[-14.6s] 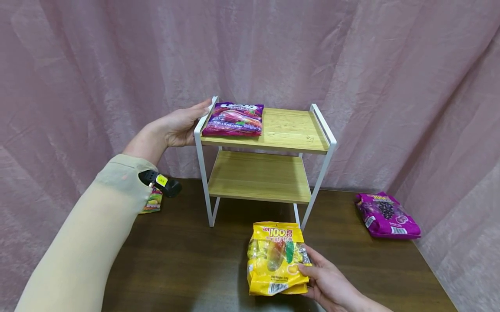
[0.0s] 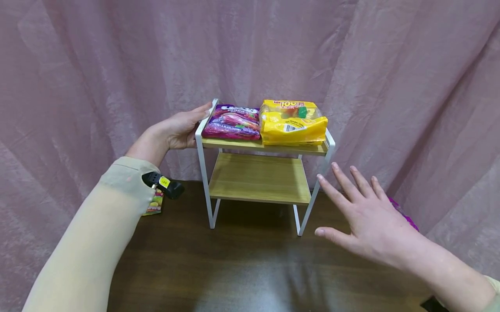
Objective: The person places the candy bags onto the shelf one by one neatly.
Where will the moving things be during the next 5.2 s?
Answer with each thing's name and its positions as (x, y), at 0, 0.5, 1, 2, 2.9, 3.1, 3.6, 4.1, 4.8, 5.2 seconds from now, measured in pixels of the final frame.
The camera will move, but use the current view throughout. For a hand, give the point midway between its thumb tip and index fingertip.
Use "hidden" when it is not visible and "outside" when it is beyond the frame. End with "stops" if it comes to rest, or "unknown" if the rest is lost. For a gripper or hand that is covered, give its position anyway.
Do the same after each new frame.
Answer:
purple blackcurrant candy bag: (395, 210) (395, 210) (395, 210) (395, 210) (395, 210) (395, 210) (395, 210) (386, 214) stops
right hand: (315, 203) (296, 234) (289, 248) (290, 257) (339, 220) (348, 215) (366, 206) (370, 205) (366, 208) (365, 209)

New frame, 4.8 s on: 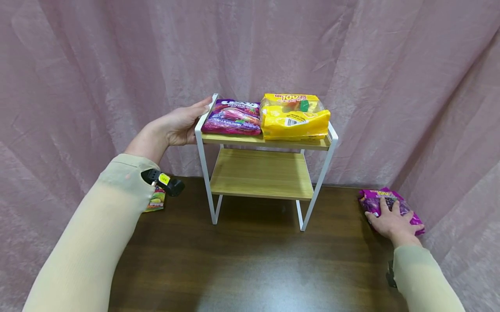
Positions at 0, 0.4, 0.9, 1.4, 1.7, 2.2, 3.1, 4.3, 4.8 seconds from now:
purple blackcurrant candy bag: (391, 211) (389, 211) (387, 211) (384, 211) (382, 211) (377, 212) (369, 215) (361, 217) (357, 219)
right hand: (370, 204) (369, 205) (366, 206) (363, 208) (361, 209) (356, 211) (347, 213) (340, 215) (352, 210)

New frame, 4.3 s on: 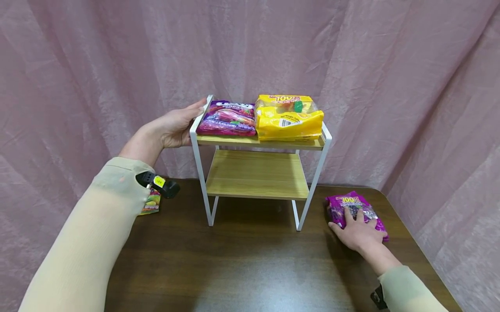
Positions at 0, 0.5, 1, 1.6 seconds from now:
right hand: (335, 214) (346, 208) (341, 214) (340, 219)

